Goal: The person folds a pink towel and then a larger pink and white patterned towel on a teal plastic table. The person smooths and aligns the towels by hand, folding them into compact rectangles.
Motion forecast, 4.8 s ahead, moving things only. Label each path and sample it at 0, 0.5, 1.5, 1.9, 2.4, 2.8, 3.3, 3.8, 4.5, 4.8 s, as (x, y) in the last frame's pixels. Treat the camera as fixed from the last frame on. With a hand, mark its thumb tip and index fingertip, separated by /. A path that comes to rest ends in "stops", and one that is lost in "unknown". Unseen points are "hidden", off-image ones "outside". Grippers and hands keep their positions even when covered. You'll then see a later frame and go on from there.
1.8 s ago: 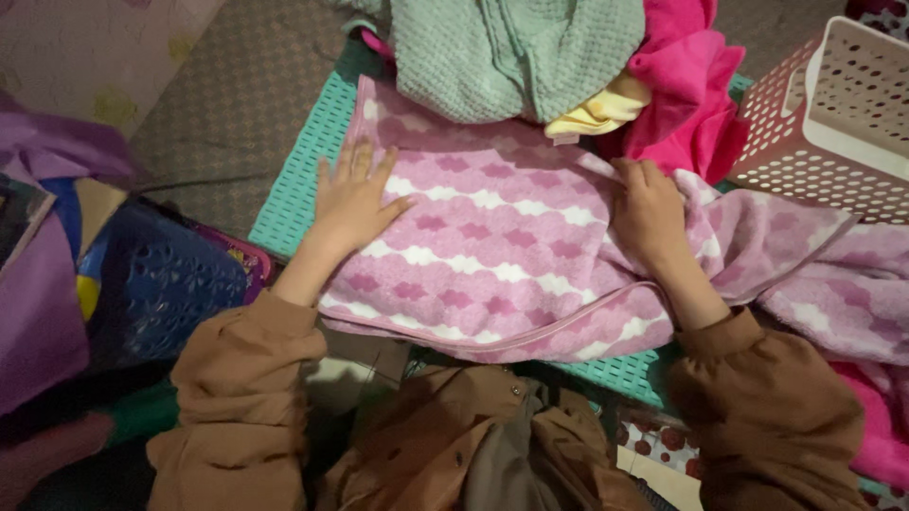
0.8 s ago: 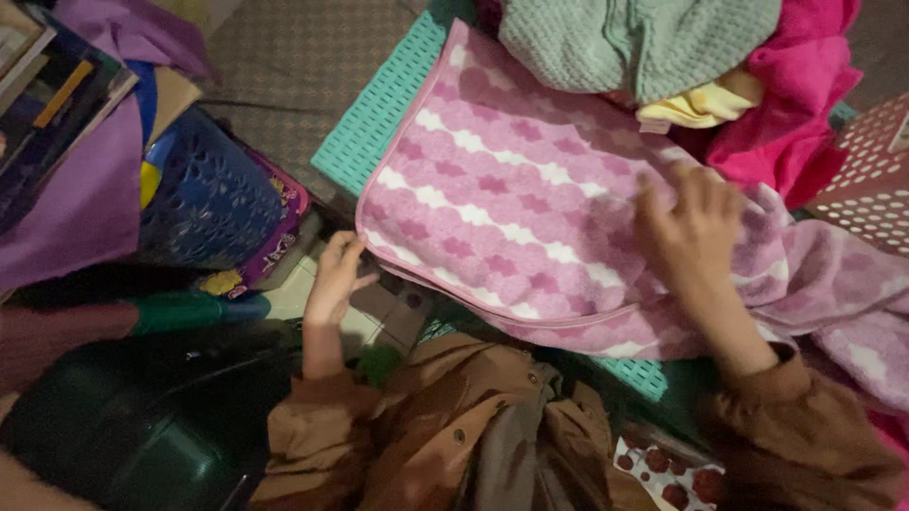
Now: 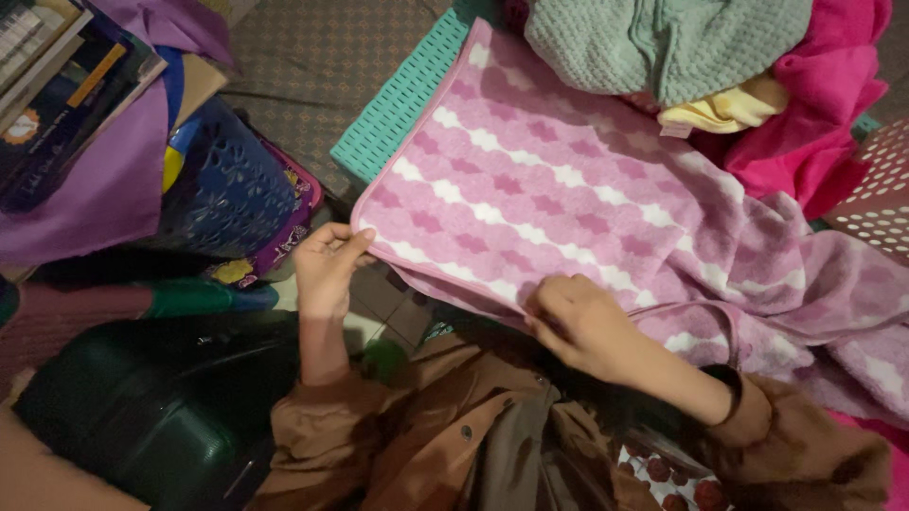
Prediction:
pink and white patterned towel: (604, 234) (606, 225) (531, 214) (524, 217) (534, 228) (531, 212) (532, 193) (574, 230) (662, 225) (680, 240)
left hand: (366, 233)/(361, 235) (364, 244)/(349, 230) (357, 271)/(353, 250) (320, 277)/(311, 265) (312, 272)/(320, 255) (326, 215)/(327, 199) (346, 182)/(336, 158) (453, 218)/(427, 153) (492, 271)/(499, 263) (499, 280)/(507, 275)
right hand: (532, 323)/(540, 309) (540, 283)/(538, 276) (477, 63)/(484, 61) (485, 23)/(491, 4) (494, 32)/(494, 23) outside (452, 79)/(473, 14) (519, 205)/(489, 143) (631, 329)/(631, 307) (638, 360)/(634, 330)

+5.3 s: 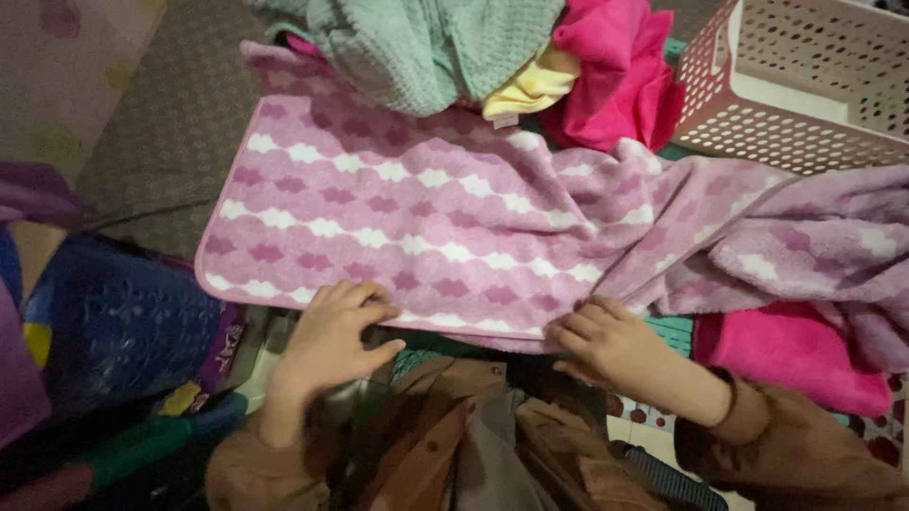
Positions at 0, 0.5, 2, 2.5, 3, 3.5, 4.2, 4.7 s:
pink and white patterned towel: (540, 227) (536, 224) (525, 233) (551, 225) (551, 225) (551, 225) (551, 225) (568, 242)
left hand: (400, 334)/(394, 305) (385, 132)/(376, 124) (666, 333)/(751, 304) (740, 426)/(807, 436) (730, 337)/(727, 322) (675, 140)/(701, 101) (603, 253)/(602, 246) (509, 321)/(515, 309)
right hand: (561, 366)/(551, 329) (573, 168)/(565, 143) (533, 181)/(541, 171) (586, 128)/(597, 130) (728, 91)/(730, 87) (440, 327)/(433, 304) (525, 356)/(505, 342) (607, 326)/(606, 308)

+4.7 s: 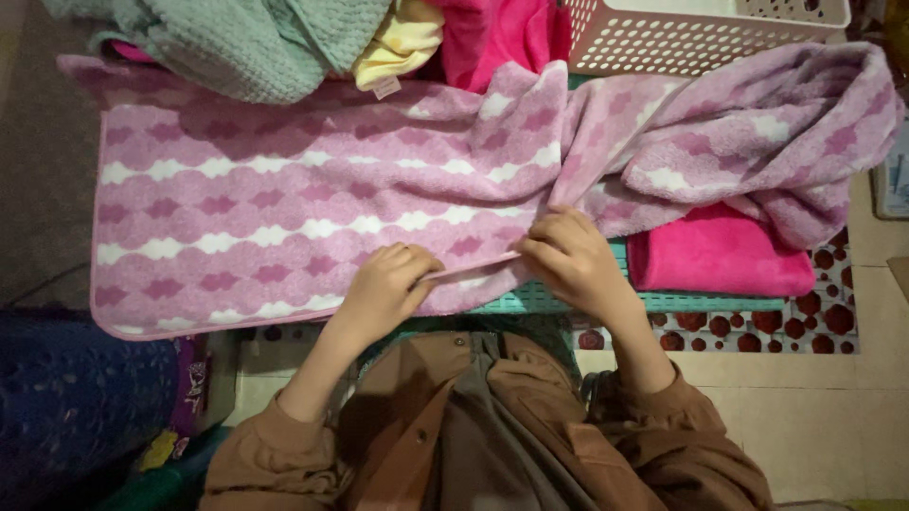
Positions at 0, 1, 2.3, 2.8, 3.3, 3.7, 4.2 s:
pink and white patterned towel: (469, 185) (474, 189) (471, 186) (478, 183) (493, 204) (498, 209) (506, 208)
white perforated plastic basket: (703, 31) (703, 31) (703, 31) (703, 31) (703, 31) (703, 31) outside
left hand: (432, 283)/(435, 269) (440, 313)/(430, 290) (398, 296)/(413, 285) (363, 268)/(391, 258) (400, 333)/(406, 295) (466, 203)/(467, 157) (488, 132)/(493, 105)
right hand: (527, 261)/(521, 244) (483, 308)/(509, 267) (630, 199)/(618, 195) (692, 153)/(686, 152) (681, 282)/(666, 246) (632, 301)/(655, 239) (697, 50)/outside

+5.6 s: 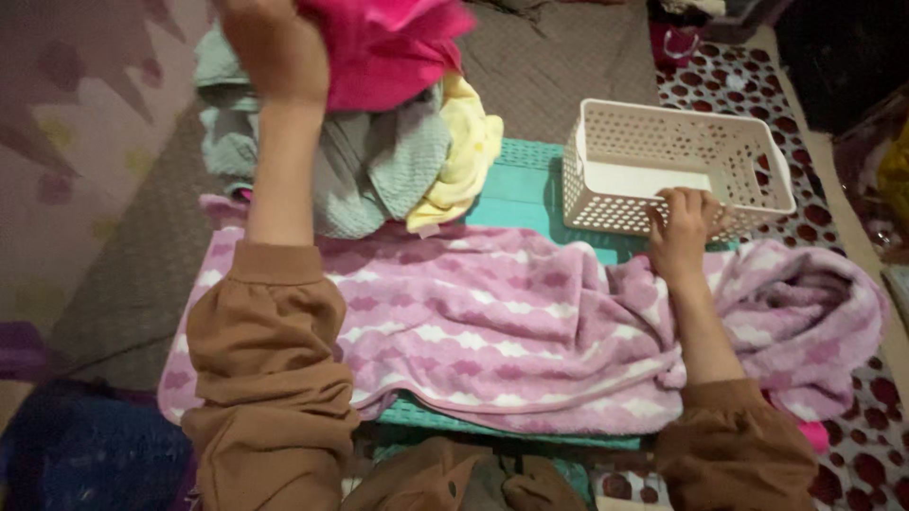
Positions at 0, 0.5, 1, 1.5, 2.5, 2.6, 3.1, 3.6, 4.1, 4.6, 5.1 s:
pink and white patterned towel: (518, 319) (518, 319) (518, 319) (518, 319) (501, 298) (501, 298) (491, 301) (470, 342) (453, 333) stops
white perforated plastic basket: (670, 173) (671, 169) (605, 162) (583, 166) stops
crumpled bright pink cloth: (381, 45) (331, 70) (355, 79) stops
folded bright pink towel: (812, 434) (812, 434) (812, 434) (812, 434) (812, 434) (812, 434) (812, 434) (812, 434) (773, 356) (782, 317) (772, 252)
left hand: (280, 14)/outside (371, 122)/(348, 68) (472, 190)/(476, 153) (495, 199)/(515, 178) (643, 372)/(666, 310) (641, 371)/(663, 312) (581, 233)/(574, 190) (634, 335)/(629, 311) (600, 228)/(625, 201) (550, 204)/(574, 191) (563, 211)/(571, 191)
right hand: (649, 212)/(659, 198) (648, 210)/(656, 199) (592, 195)/(590, 190) (566, 200)/(559, 193) (790, 344)/(863, 332) (803, 341)/(879, 325) (576, 326)/(611, 276) (637, 392)/(631, 369) (681, 371)/(722, 345) (700, 326)/(733, 298) (683, 250)/(712, 226)

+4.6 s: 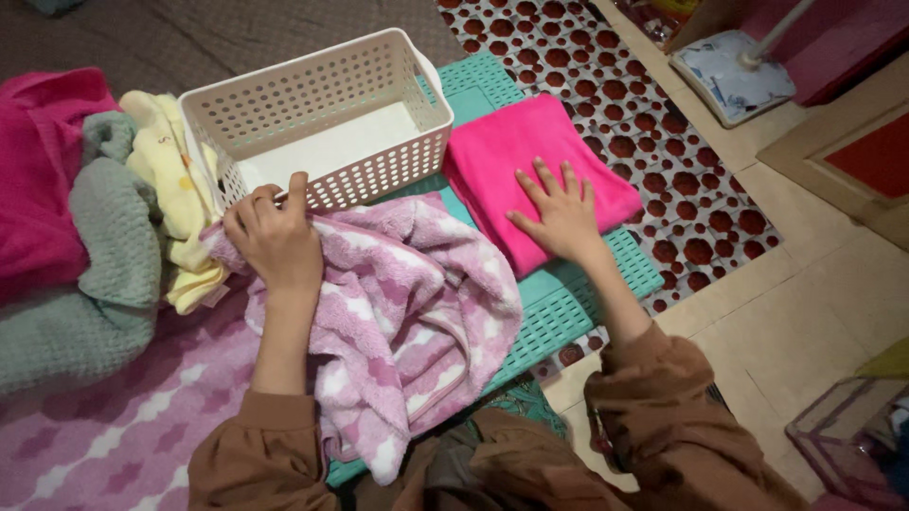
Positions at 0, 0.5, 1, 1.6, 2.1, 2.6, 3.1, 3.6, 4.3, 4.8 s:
folded bright pink towel: (540, 177) (505, 120) (492, 112) (482, 109) (469, 108) (476, 115) (473, 114) (465, 117) (473, 114) (483, 105)
left hand: (289, 206)/(299, 178) (306, 204)/(293, 183) (296, 203)/(288, 184) (271, 209)/(243, 176) (230, 252)/(140, 207) (228, 256)/(140, 208) (223, 263)/(131, 210) unknown
right hand: (506, 215)/(519, 170) (456, 154)/(467, 114) (444, 145)/(456, 104) (443, 148)/(454, 108) (441, 153)/(448, 120) (436, 161)/(446, 130) (443, 146)/(458, 118) (519, 107)/(528, 98) (524, 111)/(532, 97) (434, 147)/(433, 106)

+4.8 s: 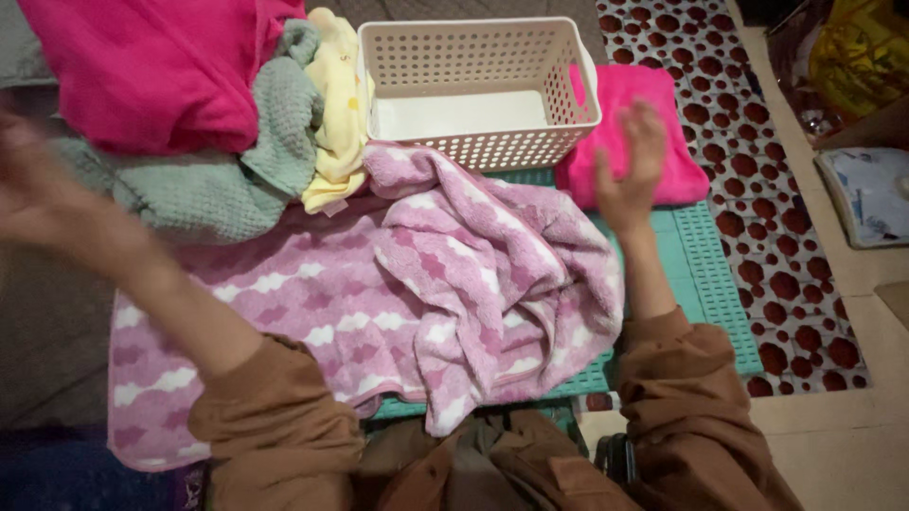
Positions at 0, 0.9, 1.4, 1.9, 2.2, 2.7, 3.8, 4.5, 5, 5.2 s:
pink and white patterned towel: (405, 298) (458, 306) (467, 328) (489, 328) (484, 333) (504, 309) (503, 304) (487, 303) (514, 299) (518, 283)
left hand: (70, 130)/(60, 110) (497, 231)/(509, 210) (551, 302)/(567, 264) (558, 276)/(550, 227) (549, 289)/(544, 243) (544, 277)/(557, 234) (562, 277)/(573, 277) (497, 297)/(504, 307) (521, 221)/(511, 217) (518, 257)/(528, 241)
right hand: (602, 150)/(625, 112) (620, 251)/(616, 238) (740, 297)/(749, 275) (651, 319)/(706, 295) (710, 334)/(724, 300) (780, 369)/(803, 351) (772, 349)/(780, 326) (749, 348)/(727, 289) outside (823, 267)/(826, 248)

